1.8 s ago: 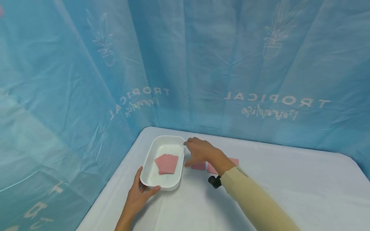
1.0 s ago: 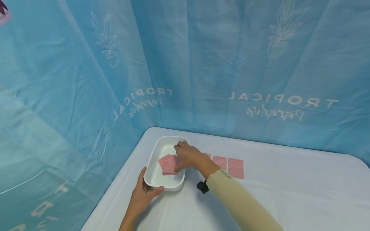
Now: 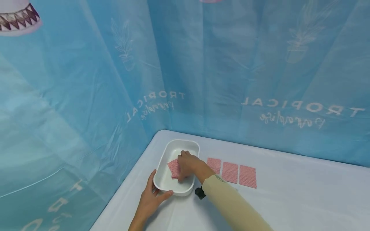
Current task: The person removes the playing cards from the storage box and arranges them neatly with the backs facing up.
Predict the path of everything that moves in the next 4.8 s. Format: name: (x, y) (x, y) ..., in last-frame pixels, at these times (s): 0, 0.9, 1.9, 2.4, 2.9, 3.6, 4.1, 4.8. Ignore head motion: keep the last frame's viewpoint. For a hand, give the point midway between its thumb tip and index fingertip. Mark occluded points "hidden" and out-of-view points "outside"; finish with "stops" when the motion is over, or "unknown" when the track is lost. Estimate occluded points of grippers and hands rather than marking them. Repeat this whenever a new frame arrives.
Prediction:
red-backed playing card: (177, 169) (180, 168) (181, 165) (182, 160) (187, 158) (197, 160) (207, 161) (217, 166)
right hand: (179, 172) (182, 173) (181, 166) (181, 161) (188, 159) (198, 161) (207, 162) (219, 165)

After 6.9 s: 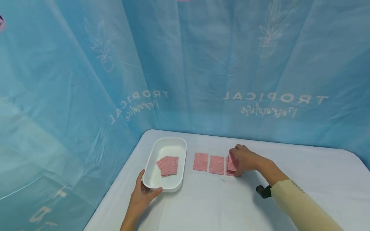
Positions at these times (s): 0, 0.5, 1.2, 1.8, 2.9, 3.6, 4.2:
red-backed playing card: (232, 163) (238, 165) (247, 168) stops
right hand: (232, 164) (238, 166) (246, 170) (247, 171) (220, 159) (212, 157) (204, 156)

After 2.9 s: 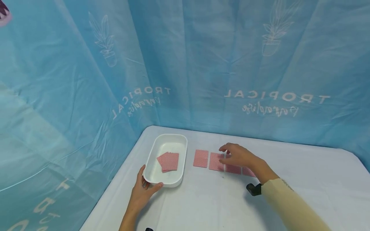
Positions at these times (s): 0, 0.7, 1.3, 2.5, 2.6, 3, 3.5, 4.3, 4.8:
right hand: (220, 156) (212, 155) (204, 153) (184, 154) (182, 154) (176, 155) (169, 160) (167, 163) (168, 164)

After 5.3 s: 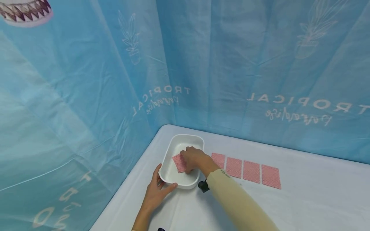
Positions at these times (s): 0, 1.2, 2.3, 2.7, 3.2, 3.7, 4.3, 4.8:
red-backed playing card: (183, 162) (185, 160) (191, 155) (193, 154) (198, 155) (204, 157) (211, 160) (216, 162)
right hand: (184, 165) (185, 162) (189, 156) (191, 154) (198, 155) (204, 157) (210, 160) (217, 162)

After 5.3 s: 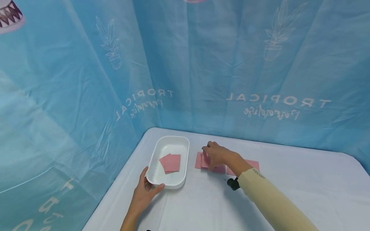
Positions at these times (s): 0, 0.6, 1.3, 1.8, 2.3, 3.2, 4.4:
red-backed playing card: (206, 160) (211, 161) (218, 161) (222, 162) (227, 160) (235, 162) (247, 163)
right hand: (207, 160) (211, 161) (217, 163) (223, 163) (227, 161) (235, 163) (246, 164)

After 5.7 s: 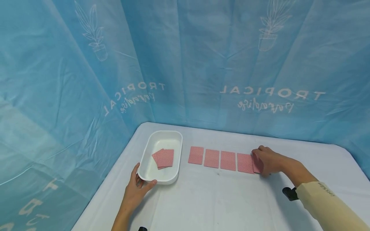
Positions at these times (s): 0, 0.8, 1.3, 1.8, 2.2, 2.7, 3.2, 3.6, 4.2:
right hand: (258, 165) (261, 166) (244, 158) (231, 155) (223, 156) (212, 153) (202, 153) (193, 153) (180, 153)

